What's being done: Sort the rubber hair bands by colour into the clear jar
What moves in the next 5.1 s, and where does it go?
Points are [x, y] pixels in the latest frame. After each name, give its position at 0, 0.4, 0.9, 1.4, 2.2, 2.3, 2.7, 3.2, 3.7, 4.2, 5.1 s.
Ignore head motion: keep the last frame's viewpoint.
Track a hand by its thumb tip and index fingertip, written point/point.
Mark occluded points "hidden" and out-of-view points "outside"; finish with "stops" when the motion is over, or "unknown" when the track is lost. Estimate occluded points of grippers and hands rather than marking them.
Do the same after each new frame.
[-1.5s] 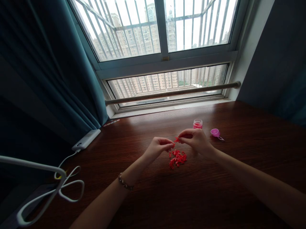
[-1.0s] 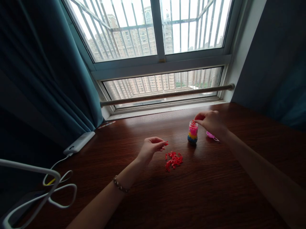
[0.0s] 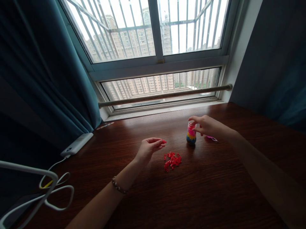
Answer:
small bunch of red hair bands: [164, 144] [164, 144] [165, 141] [192, 121] [192, 123] [193, 125] hidden hidden hidden hidden hidden
small bunch of red hair bands: hidden hidden hidden hidden hidden hidden hidden [175, 156] [174, 154] [194, 118] [193, 124]
left hand: [163, 141]/[163, 141] [163, 140]/[163, 142] [165, 140]/[165, 140] [193, 121]/[193, 121] [194, 122]/[194, 121] [193, 122]/[193, 121] [176, 146]/[174, 141] [168, 171]/[166, 160] [168, 162]/[166, 164] [169, 160]/[168, 161] [169, 150]/[169, 150]
right hand: [194, 129]/[188, 122] [193, 132]/[187, 123] [195, 131]/[186, 121] [201, 122]/[196, 117] [203, 121]/[198, 116] [203, 121]/[197, 117] [189, 142]/[187, 142] [176, 163]/[176, 160] [177, 155]/[177, 157] [195, 119]/[194, 118] [198, 115]/[196, 115]

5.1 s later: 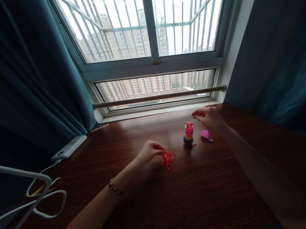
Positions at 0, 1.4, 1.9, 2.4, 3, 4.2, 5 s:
small bunch of red hair bands: [165, 155] [189, 122] [188, 120] [189, 123] [190, 123] [189, 124] hidden
left hand: [165, 152]/[166, 152] [191, 121]/[189, 126] [190, 122]/[189, 118] [189, 122]/[190, 121] [195, 127]/[193, 125] [162, 175]/[162, 158] [171, 165]/[167, 161]
right hand: [193, 116]/[192, 116] [191, 129]/[189, 127] [190, 129]/[190, 128] [191, 129]/[189, 126] [190, 130]/[190, 128] [191, 132]/[188, 125] [195, 146]/[194, 144]

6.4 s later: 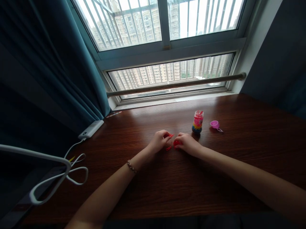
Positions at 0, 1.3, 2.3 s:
pile of red hair bands: [177, 142] [199, 106] [199, 112]
right hand: [176, 146]/[175, 145] [199, 112]/[198, 108] [201, 106]/[198, 106]

